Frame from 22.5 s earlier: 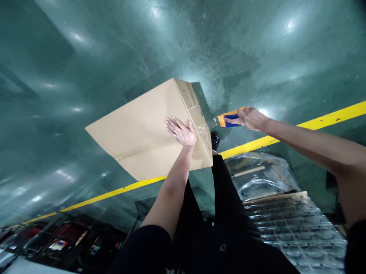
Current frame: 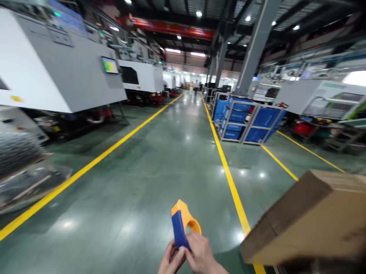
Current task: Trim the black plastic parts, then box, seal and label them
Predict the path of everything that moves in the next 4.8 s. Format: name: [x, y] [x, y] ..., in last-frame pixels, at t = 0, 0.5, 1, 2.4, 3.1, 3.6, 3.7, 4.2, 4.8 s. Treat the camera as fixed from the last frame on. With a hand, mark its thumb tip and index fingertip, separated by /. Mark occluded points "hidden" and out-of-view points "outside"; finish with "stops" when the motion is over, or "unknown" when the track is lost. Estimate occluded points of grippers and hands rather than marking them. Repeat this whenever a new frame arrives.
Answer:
orange and blue tape dispenser with yellow tape: [184, 223] [62, 251] outside hidden hidden hidden hidden hidden hidden
right hand: [182, 249]/[182, 247] outside/[53, 268] outside unknown

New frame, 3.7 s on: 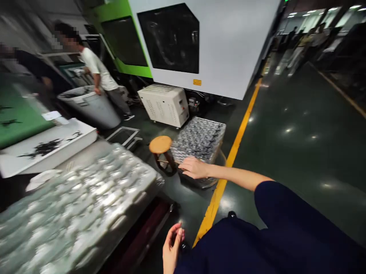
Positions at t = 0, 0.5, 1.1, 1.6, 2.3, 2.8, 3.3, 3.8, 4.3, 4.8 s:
left hand: [183, 228]/[181, 225] [254, 145]/[252, 153] [231, 109]/[229, 110] [215, 107]/[213, 111] [179, 106]/[178, 109] [160, 111]/[162, 116] [117, 120]/[116, 124] [89, 136]/[89, 142] outside outside
right hand: [183, 175]/[179, 172] [270, 148]/[265, 151] [239, 100]/[238, 105] [203, 94]/[203, 97] [173, 100]/[175, 102] [136, 111]/[137, 113] [78, 121]/[80, 124] outside outside outside

